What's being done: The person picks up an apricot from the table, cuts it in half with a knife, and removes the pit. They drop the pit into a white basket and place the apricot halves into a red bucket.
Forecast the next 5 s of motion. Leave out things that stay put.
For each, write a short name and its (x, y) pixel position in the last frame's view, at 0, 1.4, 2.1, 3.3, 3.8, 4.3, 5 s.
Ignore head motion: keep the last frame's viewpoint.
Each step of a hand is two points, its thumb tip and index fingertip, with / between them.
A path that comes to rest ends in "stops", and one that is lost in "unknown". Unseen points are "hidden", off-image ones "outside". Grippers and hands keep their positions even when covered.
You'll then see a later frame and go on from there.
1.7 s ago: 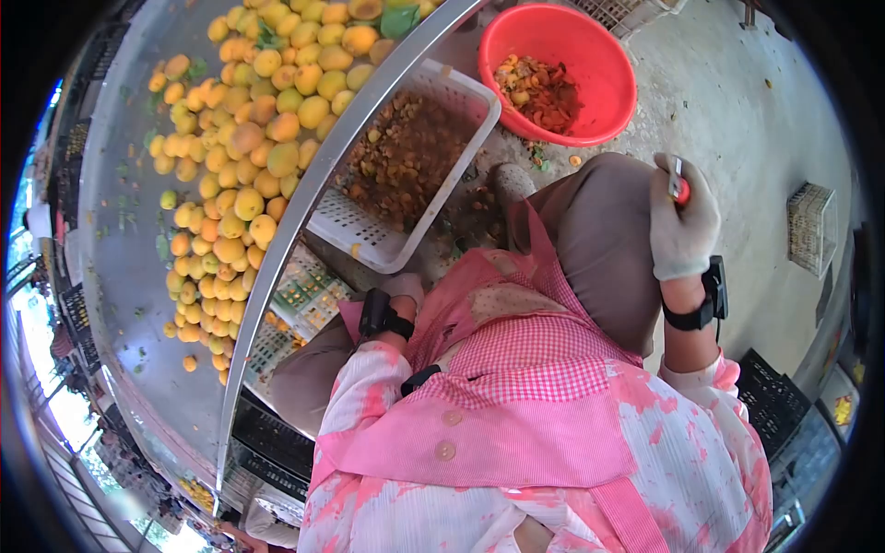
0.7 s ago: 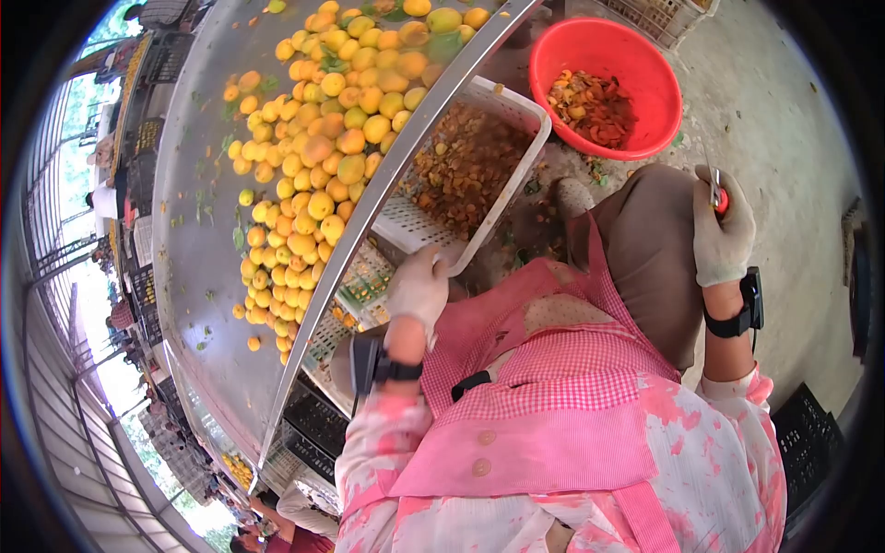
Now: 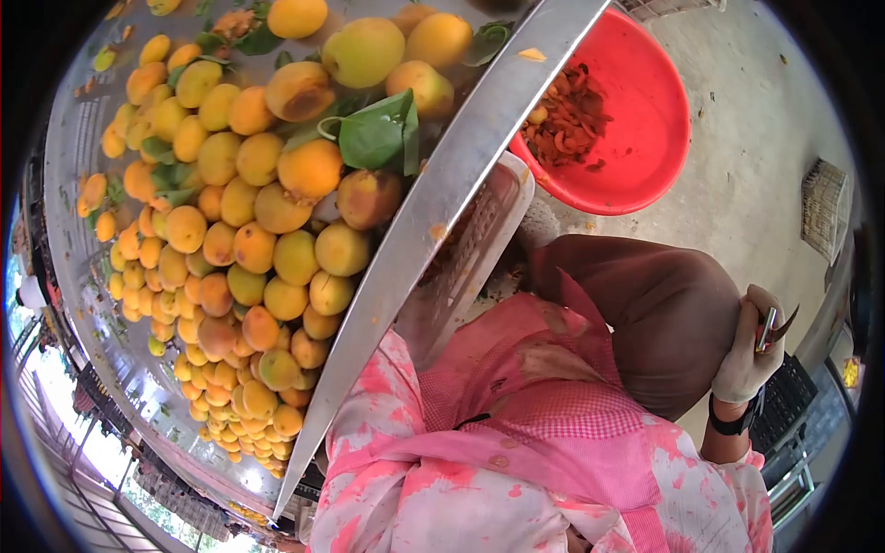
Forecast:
curved knife with red handle: (769, 332) (765, 341) (745, 339) (720, 301) (714, 299) outside outside
white plastic basket of pits: (449, 256) (429, 230) (409, 250) (412, 362) stops
orange-yellow apricot: hidden hidden hidden hidden (224, 453) outside outside
left hand: (389, 240)/(382, 235) (390, 232)/(392, 223) (432, 329)/(427, 321) (270, 500)/(254, 496) (226, 454)/(221, 452) outside outside
right hand: (750, 306)/(749, 292) (746, 319)/(748, 299) (738, 341)/(748, 319) (709, 318)/(717, 294) (704, 316)/(719, 289) outside/(486, 549) outside

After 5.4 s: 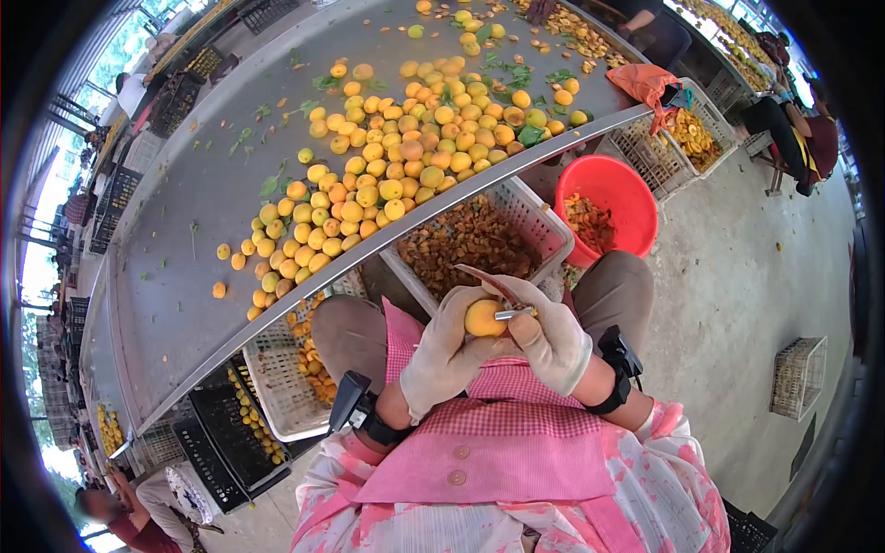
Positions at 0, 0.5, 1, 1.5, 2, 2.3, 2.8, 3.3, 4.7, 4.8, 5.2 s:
curved knife with red handle: (517, 307) (525, 320) (524, 310) (538, 316) (543, 298) (542, 305) (552, 304) (559, 307) (530, 336) stops
orange-yellow apricot: (484, 318) (489, 333) (501, 326) (482, 303) (508, 330) (503, 327) (473, 304) (460, 290) (484, 315) (484, 316) (504, 317)
left hand: (491, 342)/(489, 295) (511, 358)/(497, 309) (519, 346)/(507, 307) (493, 325)/(489, 277) (520, 353)/(521, 294) (512, 352)/(507, 289) (479, 322)/(468, 282) (461, 307)/(457, 259) (478, 326)/(489, 287) (478, 328)/(489, 291) (507, 334)/(508, 303)
right hand: (519, 322)/(493, 279) (509, 337)/(504, 277) (532, 312)/(499, 304) (545, 323)/(526, 294) (529, 317)/(511, 301) (528, 334)/(512, 298) (538, 339)/(524, 300) (553, 325)/(542, 284) (526, 346)/(524, 294) stops

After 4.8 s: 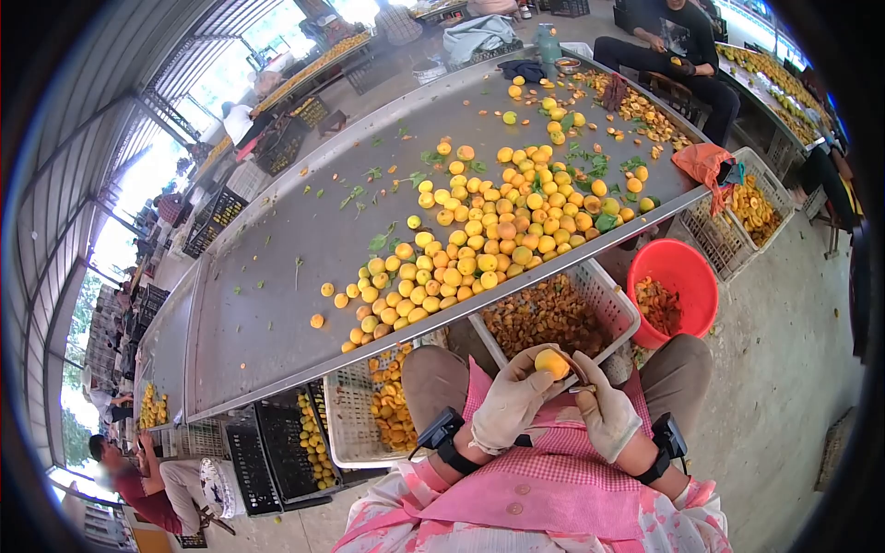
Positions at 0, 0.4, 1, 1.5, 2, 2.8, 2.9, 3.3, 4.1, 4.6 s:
curved knife with red handle: (585, 386) (585, 384) (585, 381) (587, 384) (587, 386) (575, 383) (577, 384) (583, 393) (588, 399) (579, 405)
orange-yellow apricot: (550, 365) (566, 368) (568, 366) (565, 367) (564, 368) (558, 372) (558, 370) (563, 375) (566, 383) (552, 389)
left hand: (545, 372)/(557, 347) (567, 382)/(571, 359) (567, 382)/(571, 359) (569, 379)/(566, 353) (570, 382)/(565, 346) (566, 383)/(559, 361) (563, 382)/(557, 359) (572, 390)/(560, 364) (563, 398)/(565, 380) (559, 400)/(565, 383)
right hand: (579, 393)/(583, 353) (578, 394)/(586, 352) (577, 391)/(586, 345) (576, 394)/(584, 351) (576, 398)/(589, 350) (566, 397)/(575, 350) (564, 395)/(573, 350) (562, 403)/(565, 347) (567, 411)/(558, 360) (566, 416)/(553, 360)

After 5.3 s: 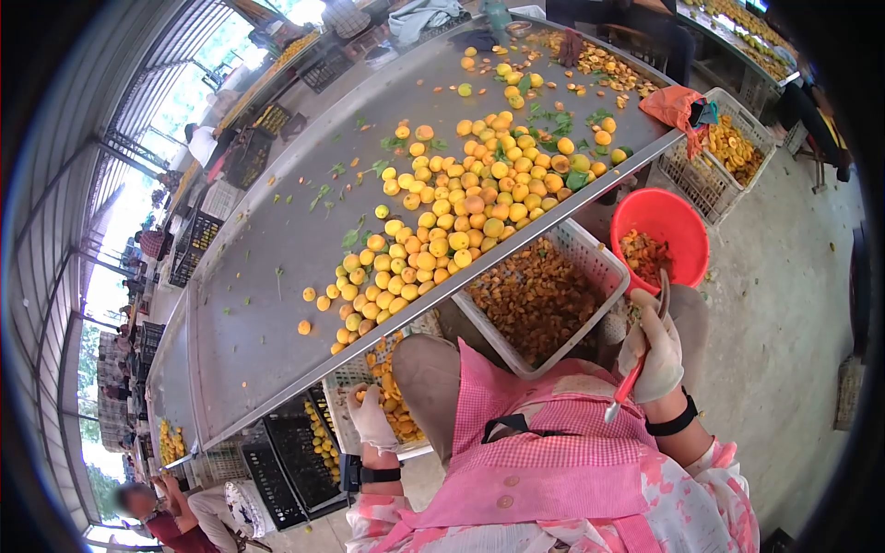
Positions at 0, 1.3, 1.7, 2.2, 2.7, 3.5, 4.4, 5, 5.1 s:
curved knife with red handle: (653, 339) (660, 348) (648, 337) (649, 304) (645, 304) (618, 320) (618, 303) (577, 305) (574, 316)
orange-yellow apricot: (362, 394) (576, 356) (575, 369) (581, 381) (568, 378) hidden hidden hidden hidden
greenish-yellow apricot: (376, 242) (376, 242) (376, 242) (376, 242) (376, 242) (376, 242) (373, 238) (506, 304) (539, 323)
left hand: (373, 388)/(368, 384) (584, 365)/(587, 343) (585, 382)/(587, 358) (584, 396)/(589, 372) (574, 389)/(582, 366) (375, 333)/(361, 322) (380, 244)/(366, 235) (511, 321)/(508, 287) (546, 341)/(534, 298)
right hand: (642, 316)/(625, 303) (626, 330)/(614, 307) (621, 316)/(597, 307) (630, 288)/(608, 285) (635, 281)/(618, 276) (616, 287)/(604, 286) (613, 284)/(603, 286) (557, 305)/(545, 297) (551, 319)/(544, 313)

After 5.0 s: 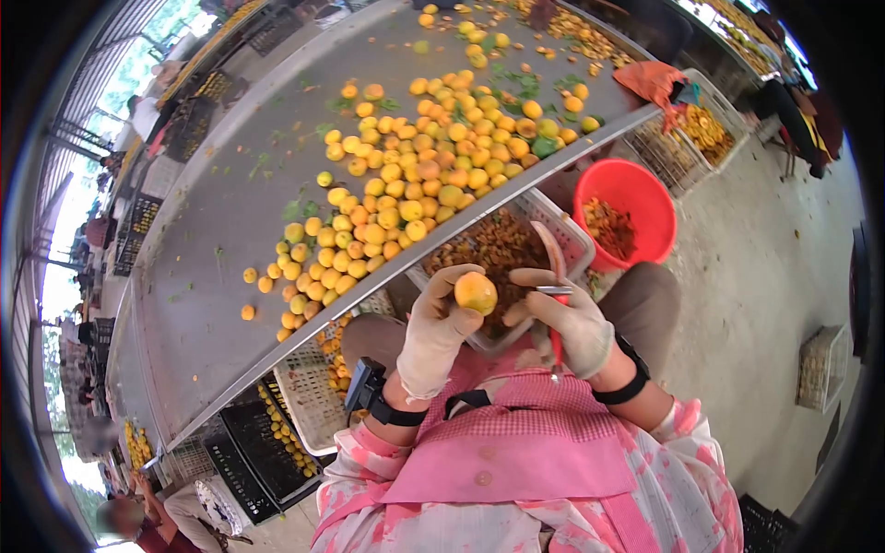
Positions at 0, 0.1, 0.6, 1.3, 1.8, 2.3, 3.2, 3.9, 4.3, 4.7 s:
curved knife with red handle: (557, 293) (553, 306) (583, 351) (556, 364) (556, 366) (558, 356) (545, 342) (543, 347) (551, 340) (551, 341)
greenish-yellow apricot: (476, 293) (514, 314) (543, 336) (515, 347) (515, 342) (530, 335) (516, 339) (506, 338) (511, 335) (513, 336)
left hand: (484, 315)/(477, 272) (523, 335)/(508, 286) (550, 367)/(543, 314) (528, 372)/(525, 312) (521, 359)/(521, 310) (538, 350)/(532, 310) (525, 355)/(531, 327) (520, 355)/(518, 329) (523, 358)/(515, 312) (518, 351)/(503, 308)
right hand: (536, 295)/(518, 282) (529, 311)/(517, 300) (547, 374)/(550, 292) (547, 379)/(542, 312) (543, 379)/(544, 314) (545, 366)/(549, 309) (539, 366)/(533, 301) (529, 366)/(520, 304) (541, 359)/(527, 305) (534, 357)/(525, 310)

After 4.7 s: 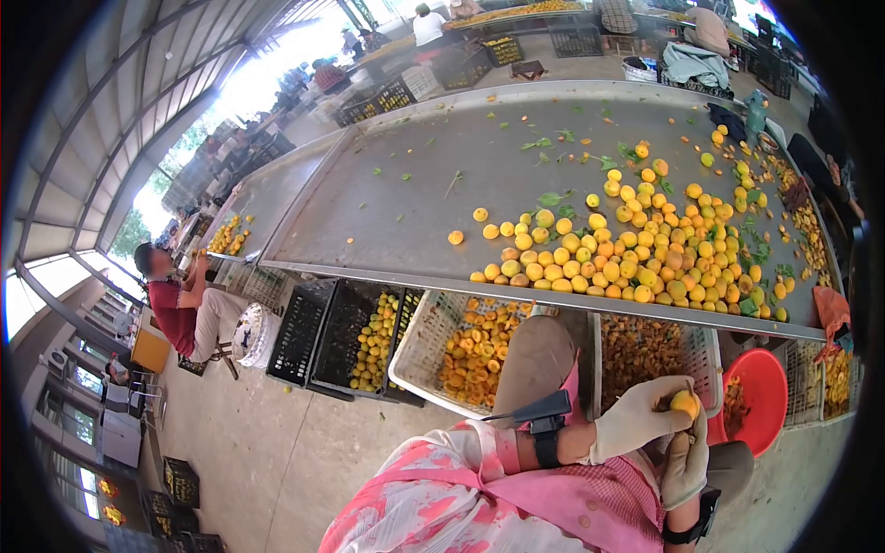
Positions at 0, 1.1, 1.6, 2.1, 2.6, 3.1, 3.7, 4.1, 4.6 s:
curved knife with red handle: (691, 430) (687, 433) (687, 432) (681, 448) (672, 445) (694, 446) (717, 455) (770, 468) (756, 457)
greenish-yellow apricot: (684, 405) (688, 407) (685, 410) (680, 426) (670, 422) (480, 332) (622, 366) (684, 438) (676, 440)
left hand: (685, 415)/(689, 384) (688, 424)/(691, 387) (686, 428)/(691, 395) (680, 441)/(686, 414) (669, 427)/(677, 415) (487, 340)/(485, 328) (631, 379)/(637, 354) (690, 460)/(695, 441) (684, 461)/(688, 440)
right hand: (680, 430)/(688, 399) (672, 432)/(700, 396) (672, 432)/(705, 392) (662, 444)/(692, 403) (660, 453)/(679, 402) (690, 438)/(695, 410) (709, 444)/(696, 438) (769, 439)/(772, 420) (758, 430)/(752, 410)

